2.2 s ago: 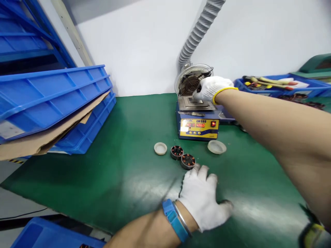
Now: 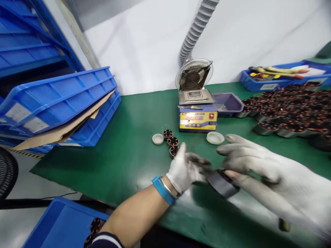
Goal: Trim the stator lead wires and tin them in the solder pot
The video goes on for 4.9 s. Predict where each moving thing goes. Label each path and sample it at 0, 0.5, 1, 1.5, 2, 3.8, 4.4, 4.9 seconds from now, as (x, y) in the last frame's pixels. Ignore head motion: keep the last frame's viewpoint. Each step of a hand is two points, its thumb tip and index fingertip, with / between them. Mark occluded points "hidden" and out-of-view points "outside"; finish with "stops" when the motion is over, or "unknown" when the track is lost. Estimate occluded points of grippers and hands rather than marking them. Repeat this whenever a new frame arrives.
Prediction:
copper-wound stator: (223, 183) (230, 191) (225, 173) (237, 173) (242, 175) (207, 85) hidden hidden
left hand: (187, 143)/(200, 162) (215, 154)/(226, 172) (242, 179)/(222, 165) (224, 161)/(209, 168) (228, 172)/(210, 179) (230, 194)/(218, 174) (229, 194)/(214, 176) (231, 197)/(214, 178)

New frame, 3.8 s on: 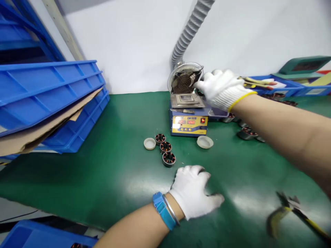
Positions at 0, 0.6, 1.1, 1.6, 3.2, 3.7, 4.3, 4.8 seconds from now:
copper-wound stator: (200, 90) hidden hidden (179, 161) stops
copper-wound stator: hidden hidden hidden hidden (223, 199) (215, 191) (223, 196) (233, 194)
left hand: (223, 202)/(210, 180) (222, 202)/(205, 182) (224, 205)/(206, 185) (237, 229)/(220, 182) (205, 171)/(206, 180) (245, 207)/(208, 170) (228, 185)/(211, 182) (228, 181)/(203, 187)
right hand: (195, 89)/(198, 85) (184, 87)/(200, 85) unknown

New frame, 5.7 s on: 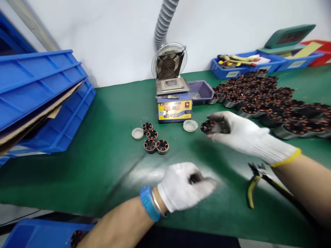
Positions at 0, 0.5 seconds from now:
copper-wound stator: (209, 127) (201, 122)
right hand: (209, 135)/(210, 120) (197, 124)/(200, 117)

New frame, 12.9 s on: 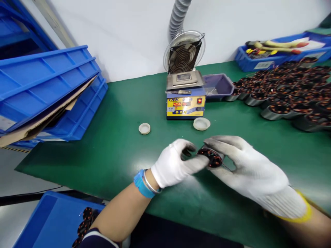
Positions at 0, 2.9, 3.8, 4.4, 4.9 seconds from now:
copper-wound stator: (210, 156) (186, 55) (179, 104) (174, 135) (174, 135)
left hand: (203, 156)/(193, 156) (197, 150)/(194, 144) (207, 172)/(204, 156) (199, 172)/(201, 155) (213, 163)/(208, 155)
right hand: (212, 156)/(204, 143) (181, 62)/(189, 57) unknown

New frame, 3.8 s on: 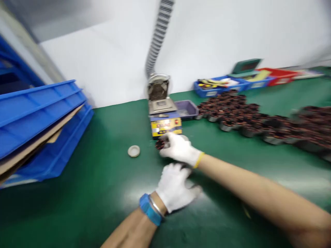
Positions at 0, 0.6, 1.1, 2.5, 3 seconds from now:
copper-wound stator: (163, 126) (164, 155) stops
copper-wound stator: hidden outside hidden (200, 191) (194, 179)
left hand: (199, 187)/(193, 172) (193, 189)/(190, 171) (201, 178)/(196, 170) (194, 171)/(205, 180) (195, 172)/(195, 174)

